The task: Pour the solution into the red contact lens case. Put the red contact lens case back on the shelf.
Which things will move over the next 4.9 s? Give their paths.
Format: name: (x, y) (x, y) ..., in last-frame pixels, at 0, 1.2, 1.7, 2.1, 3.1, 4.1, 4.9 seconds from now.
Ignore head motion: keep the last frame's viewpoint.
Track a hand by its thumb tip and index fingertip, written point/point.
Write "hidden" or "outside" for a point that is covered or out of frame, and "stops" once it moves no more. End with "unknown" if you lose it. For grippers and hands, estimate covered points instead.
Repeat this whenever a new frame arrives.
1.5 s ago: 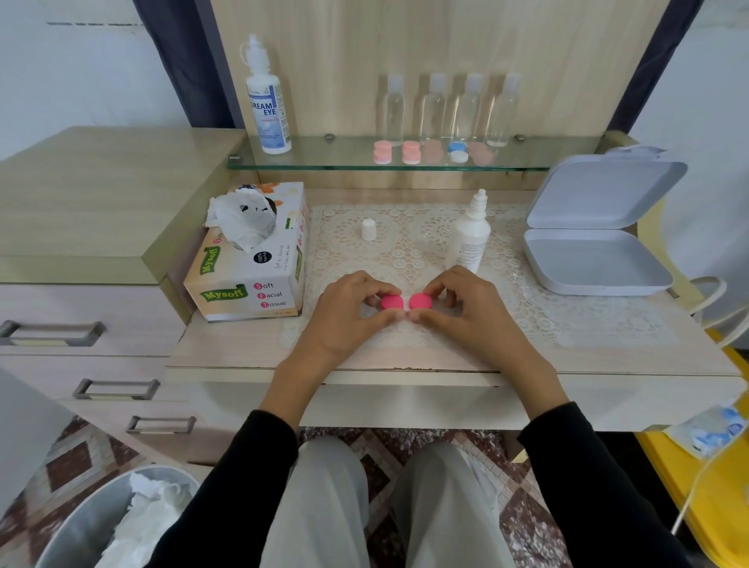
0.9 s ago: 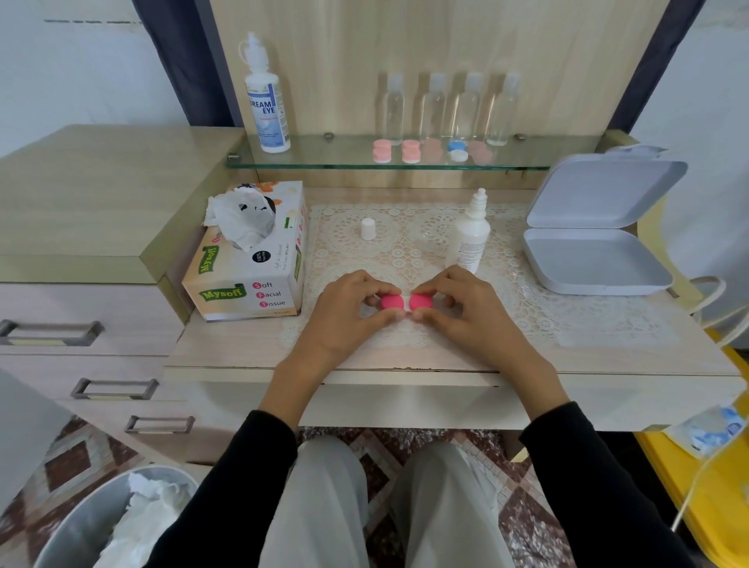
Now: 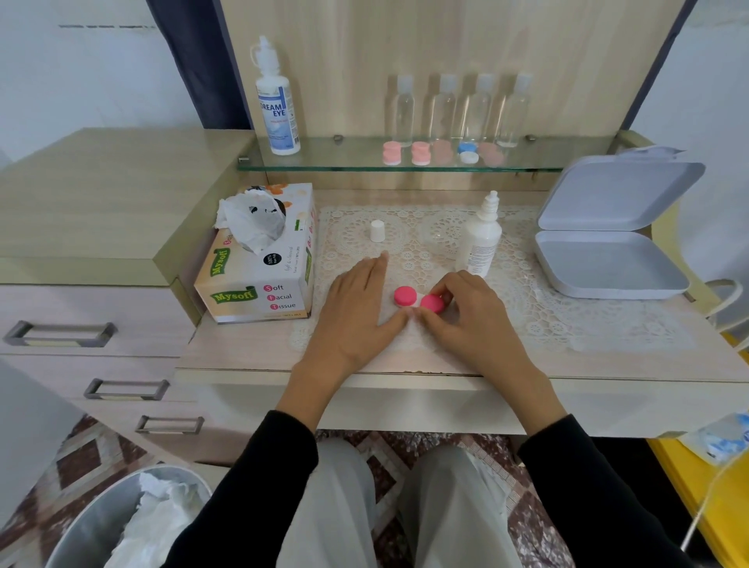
red contact lens case: (419, 300) (528, 112) (518, 149) (515, 150) (525, 145) stops
small white solution bottle: (480, 240) (480, 240) (480, 240) (480, 240) (476, 245) (437, 254) (436, 256)
small white bottle cap: (377, 231) (377, 231) (377, 231) (377, 231) (377, 231) (391, 208) (451, 197)
left hand: (411, 304)/(385, 249) (396, 299)/(384, 254) (397, 297)/(384, 251) (396, 298)/(383, 252) (401, 295)/(385, 254) (401, 207)/(388, 197) (456, 202)/(466, 182)
right hand: (416, 310)/(434, 301) (537, 113)/(549, 131) (525, 144)/(536, 147) (520, 147)/(537, 150) (453, 244)/(481, 211) (416, 269)/(429, 239) (415, 268)/(428, 241)

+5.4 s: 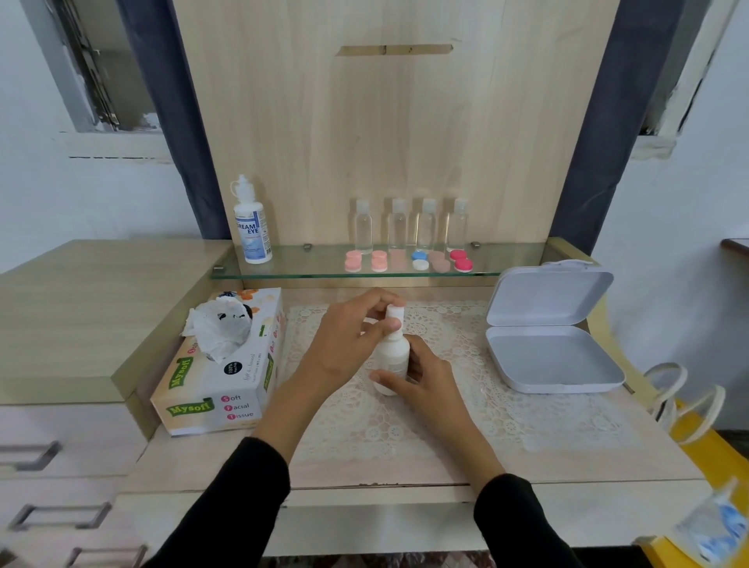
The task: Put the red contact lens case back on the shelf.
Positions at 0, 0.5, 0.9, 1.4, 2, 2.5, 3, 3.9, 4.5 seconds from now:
small white solution bottle: (391, 358) (392, 359) (392, 359) (393, 360) (393, 358) (393, 359) (393, 359) (382, 344) (328, 225)
small white bottle cap: (396, 314) (392, 315) (392, 315) (392, 315) (393, 315) (393, 317) (394, 320) (388, 304) (329, 187)
left hand: (398, 317)/(407, 303) (408, 325)/(397, 302) (411, 323)/(395, 300) (407, 323)/(395, 303) (398, 318)/(405, 301) (398, 320)/(402, 302) (382, 334)/(384, 320) (340, 387)/(327, 354) (336, 394)/(335, 408)
right hand: (372, 371)/(385, 343) (372, 371)/(384, 340) (371, 371)/(384, 338) (372, 371)/(383, 340) (372, 370)/(383, 340) (372, 370)/(383, 342) (372, 372)/(384, 341) (373, 346)/(387, 320) (317, 222)/(332, 211)

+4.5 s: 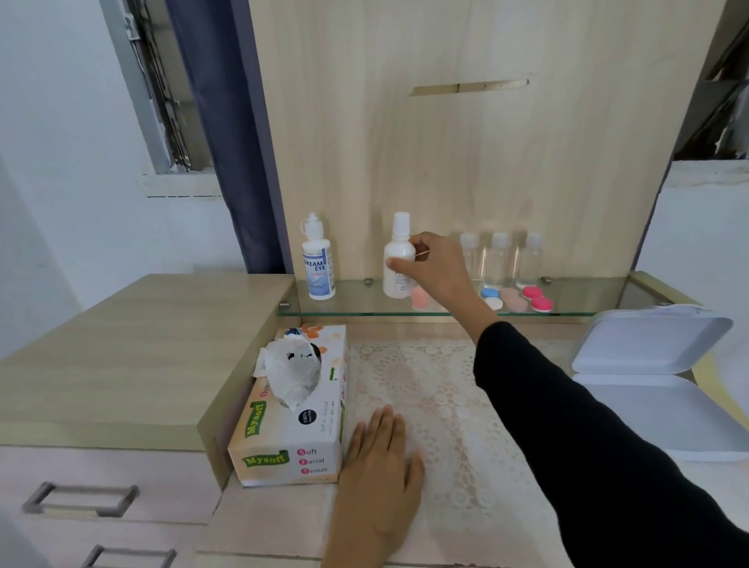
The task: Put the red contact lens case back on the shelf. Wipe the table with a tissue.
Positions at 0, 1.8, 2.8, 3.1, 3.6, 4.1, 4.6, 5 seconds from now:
small white solution bottle: (399, 263) (382, 270) stops
small white bottle cap: (401, 225) (381, 234) stops
white tissue: (289, 369) (338, 322) (424, 433) (522, 430) (463, 397) (437, 424) (406, 389) (416, 427)
left hand: (411, 447)/(404, 459) (474, 469)/(453, 446) (408, 447)/(401, 400) (409, 455)/(396, 398) (411, 452)/(397, 398) (411, 454)/(398, 397) (408, 451)/(397, 397) (405, 455)/(398, 397)
right hand: (389, 260)/(402, 249) (361, 323)/(360, 320) (440, 471)/(425, 420) (518, 460)/(522, 414) (458, 427)/(468, 389) (448, 468)/(439, 411) (408, 416)/(414, 382) (425, 467)/(414, 444)

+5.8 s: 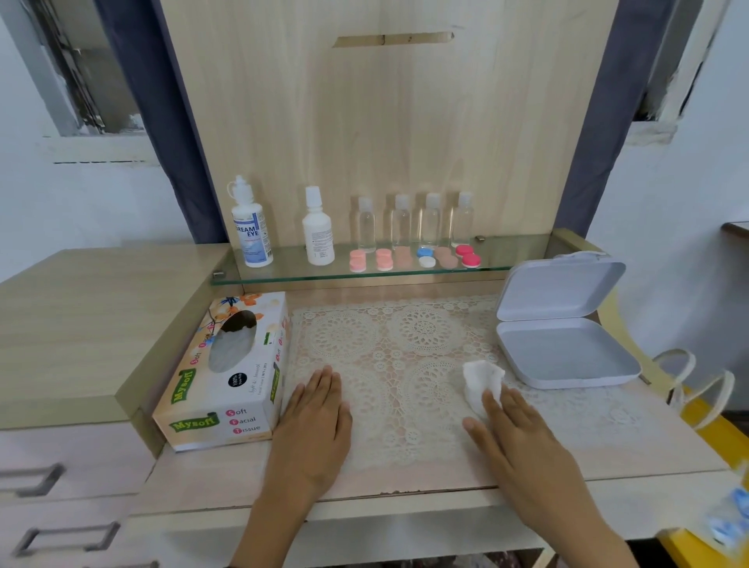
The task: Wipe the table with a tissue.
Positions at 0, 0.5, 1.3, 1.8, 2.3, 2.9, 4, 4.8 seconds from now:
white tissue: (481, 383) (429, 327) (392, 343) (368, 410) (341, 365) (459, 395) (507, 402) outside
left hand: (340, 404)/(333, 358) (341, 405)/(333, 358) (341, 406)/(335, 356) (346, 408)/(341, 374) (341, 467)/(331, 441) (340, 471)/(330, 433) (335, 497)/(338, 446) outside
right hand: (469, 414)/(478, 380) (410, 347)/(431, 323) (380, 366)/(391, 339) (371, 449)/(371, 443) (330, 384)/(342, 358) (487, 436)/(468, 385) (524, 425)/(517, 420) outside

